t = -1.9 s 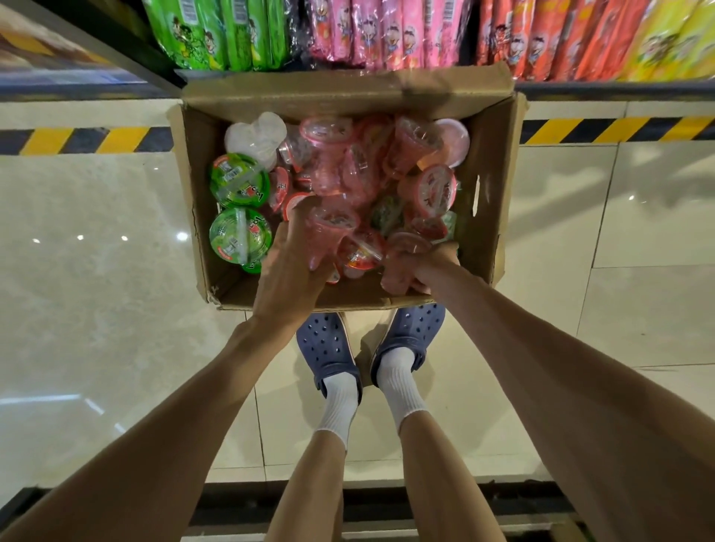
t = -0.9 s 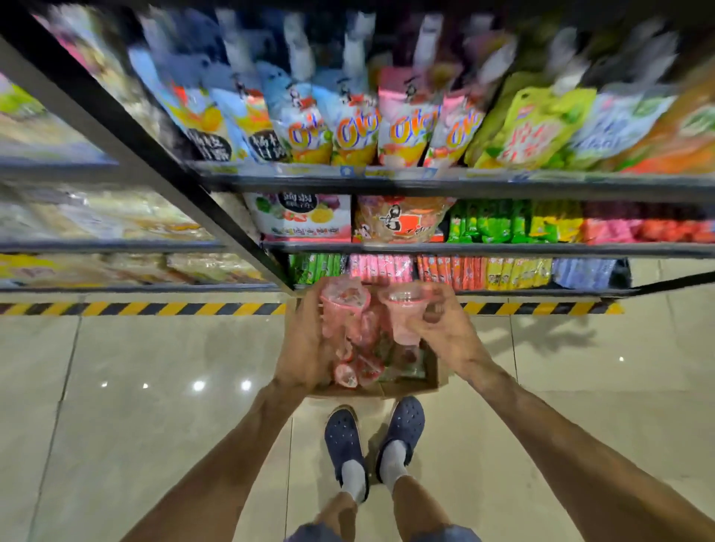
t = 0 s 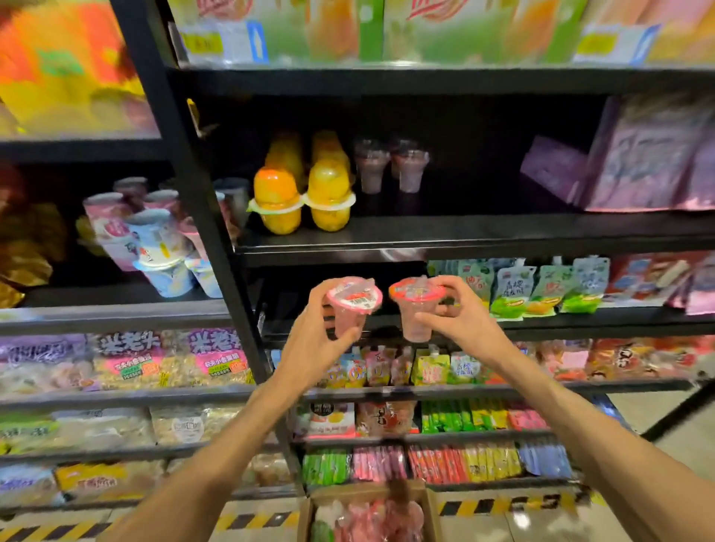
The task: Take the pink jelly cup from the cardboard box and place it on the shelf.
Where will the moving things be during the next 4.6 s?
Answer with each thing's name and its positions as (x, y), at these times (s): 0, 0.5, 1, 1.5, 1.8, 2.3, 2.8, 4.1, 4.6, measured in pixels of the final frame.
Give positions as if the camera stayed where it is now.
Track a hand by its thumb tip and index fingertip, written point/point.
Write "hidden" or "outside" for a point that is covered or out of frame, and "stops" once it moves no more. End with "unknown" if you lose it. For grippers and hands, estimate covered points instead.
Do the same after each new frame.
pink jelly cup: (353, 305) (401, 212) (401, 199) (390, 187) (386, 179) stops
pink jelly cup: (417, 306) (466, 212) (462, 197) (460, 192) (461, 191) (460, 191) (459, 191) (431, 176) (435, 174)
left hand: (360, 333)/(344, 284) (416, 234)/(398, 185) (412, 225)/(396, 180) (400, 209)/(378, 187) (390, 204)/(384, 207) (383, 206)/(382, 210) (398, 204)/(367, 185) (417, 230)/(392, 217) (412, 264)/(396, 230)
right hand: (418, 319)/(428, 286) (463, 228)/(476, 190) (457, 214)/(469, 181) (451, 214)/(467, 175) (451, 213)/(467, 175) (451, 213)/(467, 174) (449, 211)/(466, 174) (423, 203)/(452, 154) (444, 240)/(463, 187)

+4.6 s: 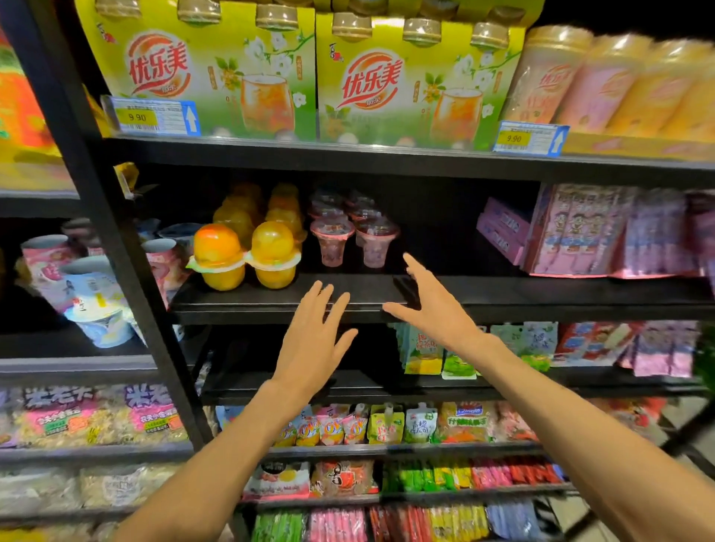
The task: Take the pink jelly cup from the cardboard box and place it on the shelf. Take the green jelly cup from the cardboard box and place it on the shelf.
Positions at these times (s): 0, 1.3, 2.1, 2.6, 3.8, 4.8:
left hand: (352, 329)/(339, 293) outside/(253, 534) outside outside outside outside
right hand: (384, 307)/(406, 254) outside/(317, 507) outside outside outside outside

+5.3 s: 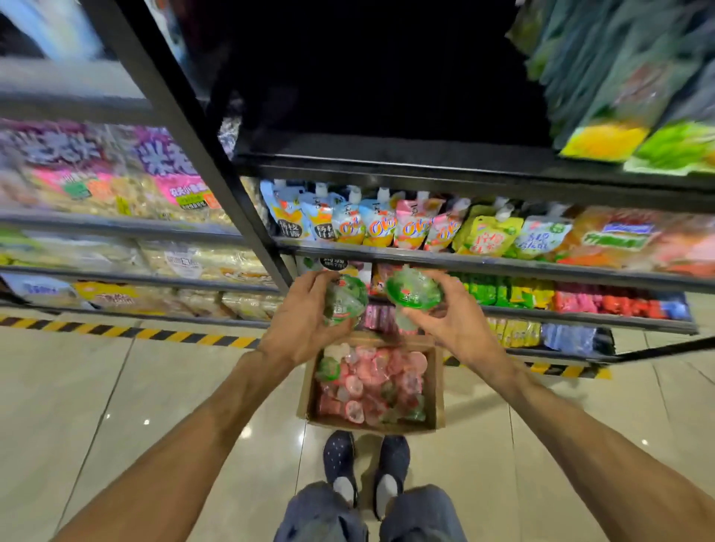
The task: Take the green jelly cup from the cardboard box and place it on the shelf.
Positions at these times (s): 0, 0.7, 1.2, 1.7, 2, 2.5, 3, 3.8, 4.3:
green jelly cup: (344, 300) (417, 99) outside outside outside outside outside outside outside
green jelly cup: (412, 296) (596, 94) outside outside outside outside outside outside outside
left hand: (354, 320)/(335, 275) (484, 95)/outside unknown
right hand: (399, 311)/(417, 273) (693, 79)/outside unknown

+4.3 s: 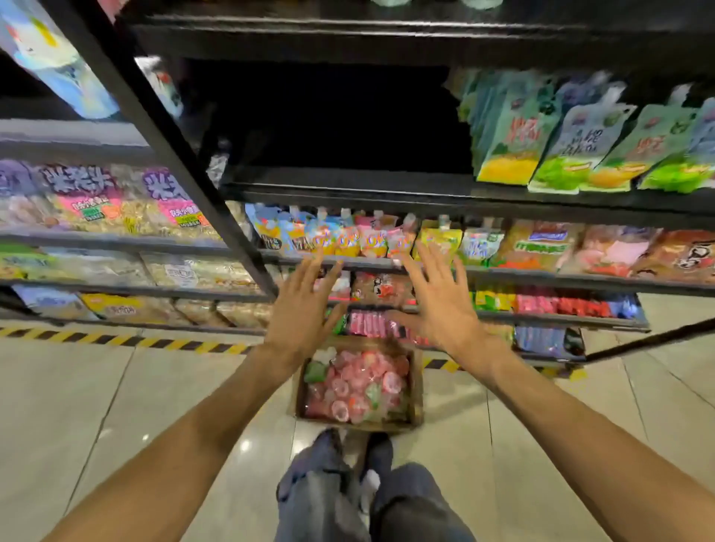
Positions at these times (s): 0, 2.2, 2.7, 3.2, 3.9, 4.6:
green jelly cup: (315, 372) (306, 377) (299, 383) (299, 379) (308, 349) (329, 281)
clear jelly cup with red-rimmed lid: (327, 355) (327, 355) (327, 362) (327, 369) (348, 351) (394, 293)
left hand: (343, 299)/(336, 264) (311, 390)/(303, 370) (305, 396)/(296, 377) (306, 391)/(296, 374) (315, 362)/(307, 340) (338, 302)/(335, 262)
right hand: (385, 315)/(404, 250) (333, 382)/(329, 359) unknown

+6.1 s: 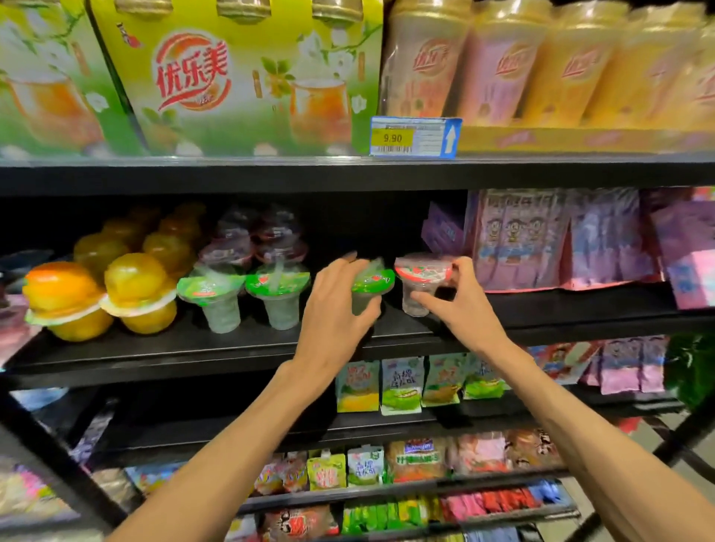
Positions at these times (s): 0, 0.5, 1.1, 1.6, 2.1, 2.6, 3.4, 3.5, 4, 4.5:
green jelly cup: (370, 285) (360, 269) (334, 231) (324, 218) (324, 224) stops
clear jelly cup with red-rimmed lid: (422, 282) (419, 276) (419, 276) (416, 271) (417, 273) (408, 266) (364, 222) stops
left hand: (377, 299)/(368, 263) (368, 292)/(346, 290) (341, 250)/(328, 245) (330, 244)/(323, 237) (349, 257)/(325, 243) (389, 337)/(365, 303) (384, 342)/(361, 319) (382, 342)/(358, 321) (384, 341)/(362, 307) (370, 363)/(352, 317)
right hand: (414, 296)/(437, 271) (410, 289)/(440, 283) (412, 291)/(438, 284) (409, 288)/(437, 283) (409, 288)/(438, 284) (400, 280)/(432, 295) (357, 232)/(376, 208) (356, 233)/(376, 207) (357, 246)/(388, 206) (381, 315)/(404, 260)

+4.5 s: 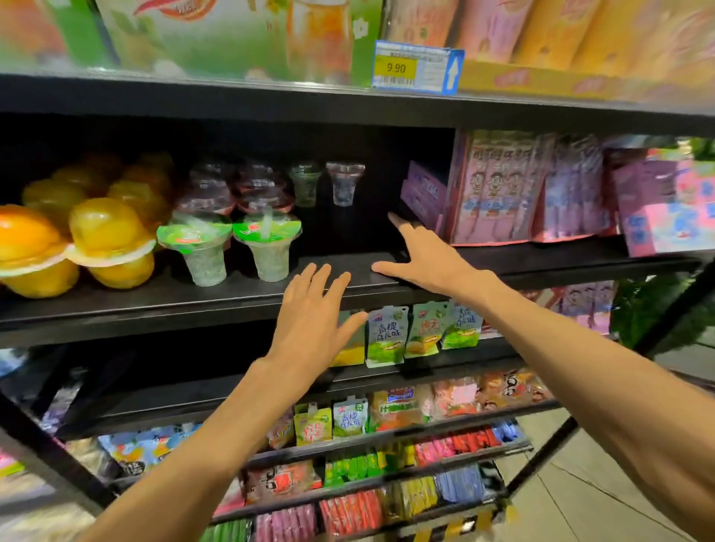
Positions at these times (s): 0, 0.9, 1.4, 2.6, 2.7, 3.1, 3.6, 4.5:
left hand: (365, 310)/(345, 267) outside/(249, 494) outside outside outside outside outside outside
right hand: (372, 265)/(393, 213) outside/(332, 460) outside outside outside outside outside outside/(310, 538)

